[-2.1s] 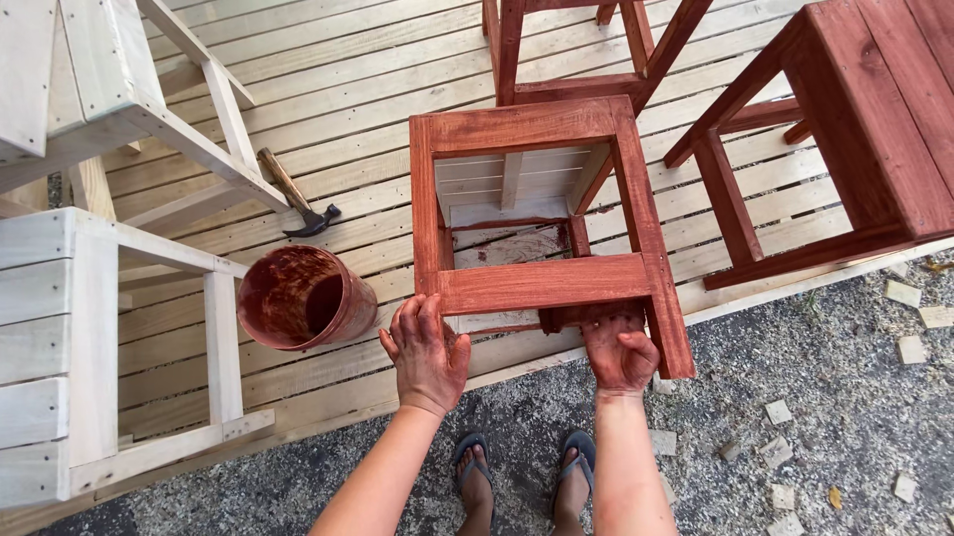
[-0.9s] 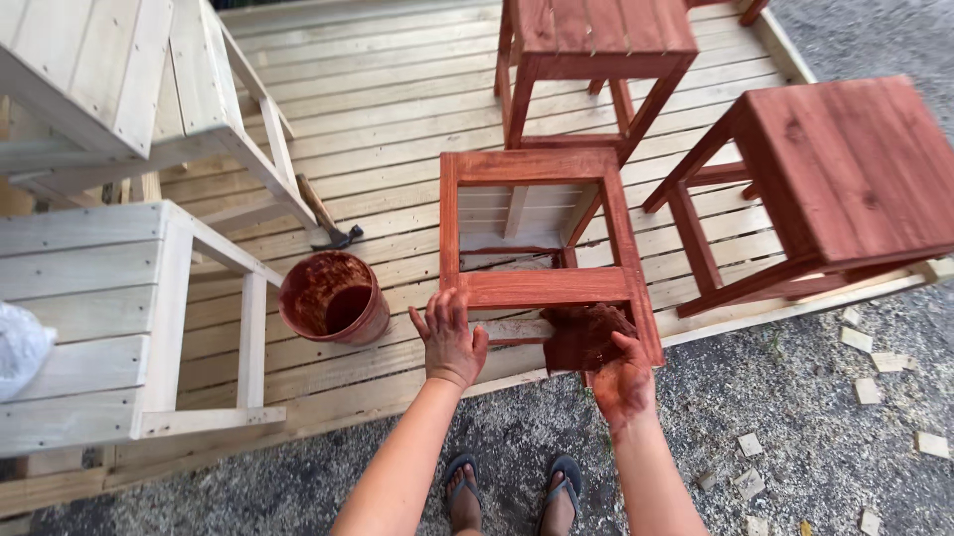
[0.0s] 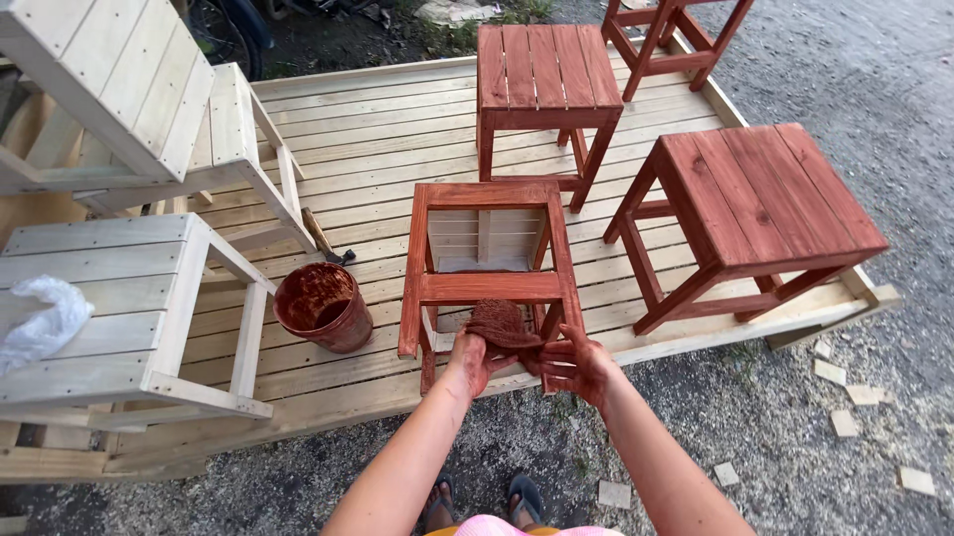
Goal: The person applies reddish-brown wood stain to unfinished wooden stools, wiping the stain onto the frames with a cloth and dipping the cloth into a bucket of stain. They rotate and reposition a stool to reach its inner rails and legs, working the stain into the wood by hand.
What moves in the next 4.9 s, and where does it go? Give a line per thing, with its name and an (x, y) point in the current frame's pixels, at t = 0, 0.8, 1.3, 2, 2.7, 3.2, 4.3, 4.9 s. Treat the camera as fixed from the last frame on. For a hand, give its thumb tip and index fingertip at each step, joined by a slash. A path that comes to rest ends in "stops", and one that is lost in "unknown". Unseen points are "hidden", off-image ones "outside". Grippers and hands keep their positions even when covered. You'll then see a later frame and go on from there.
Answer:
red-stained wooden stool: (489, 278) (489, 278) (489, 278) (521, 285) (523, 279) (481, 271) (511, 297) (520, 306)
stain-soaked cloth: (502, 328) (482, 324) (358, 339) (318, 349) (301, 352) (344, 318) (473, 359) (490, 384)
left hand: (483, 316)/(512, 313) (434, 330)/(438, 324) (329, 318)/(350, 308) (300, 326)/(309, 322) (283, 330)/(291, 328) (329, 291)/(334, 290) (465, 326)/(467, 316) (440, 321)/(428, 304)
right hand: (564, 322)/(543, 343) (489, 299)/(488, 291) (390, 319)/(378, 309) (421, 335)/(424, 332) (447, 315)/(422, 299) (466, 294)/(439, 243) (508, 340)/(502, 308) (507, 378)/(496, 361)

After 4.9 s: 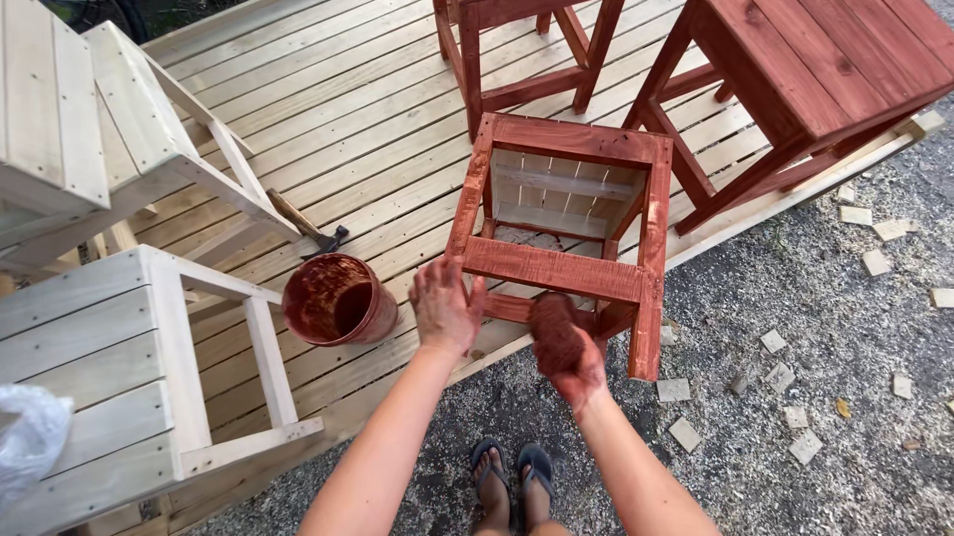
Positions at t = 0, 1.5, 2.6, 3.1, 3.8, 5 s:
stain-soaked cloth: (553, 331) (541, 315) (497, 310) (472, 306) (472, 308) (496, 311)
left hand: (483, 279)/(460, 262) (463, 308)/(436, 273) (466, 310)/(441, 274) (469, 312)/(442, 276) (468, 312)/(442, 278) (461, 308)/(436, 277)
right hand: (570, 319)/(552, 304) (565, 295)/(553, 282) (488, 313)/(498, 279) (446, 323)/(455, 295) (443, 325)/(462, 289) (502, 321)/(500, 278)

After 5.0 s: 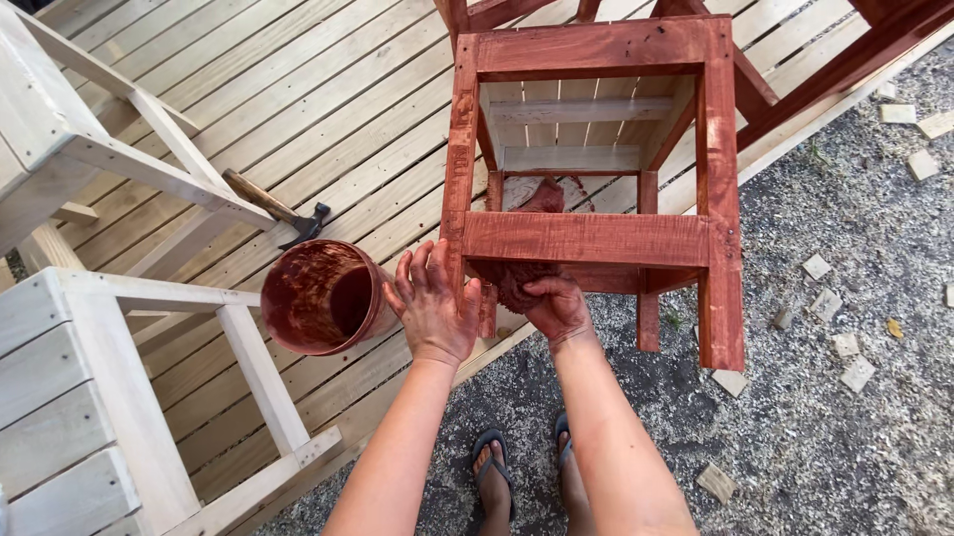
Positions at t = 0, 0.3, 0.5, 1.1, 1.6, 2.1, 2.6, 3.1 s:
stain-soaked cloth: (522, 275) (621, 282) (642, 278) (646, 284) (631, 294) (544, 269) (490, 253) (487, 252)
left hand: (480, 278)/(441, 243) (478, 278)/(440, 244) (478, 279)/(439, 244) (479, 281)/(441, 247) (478, 278)/(444, 246) (471, 278)/(416, 230) (465, 277)/(414, 224) (465, 284)/(423, 223)
right hand: (531, 287)/(520, 234) (633, 290)/(644, 227) (656, 285)/(661, 225) (653, 292)/(665, 247) (619, 325)/(647, 258) (450, 284)/(467, 234) (471, 282)/(481, 238) (446, 282)/(457, 233)

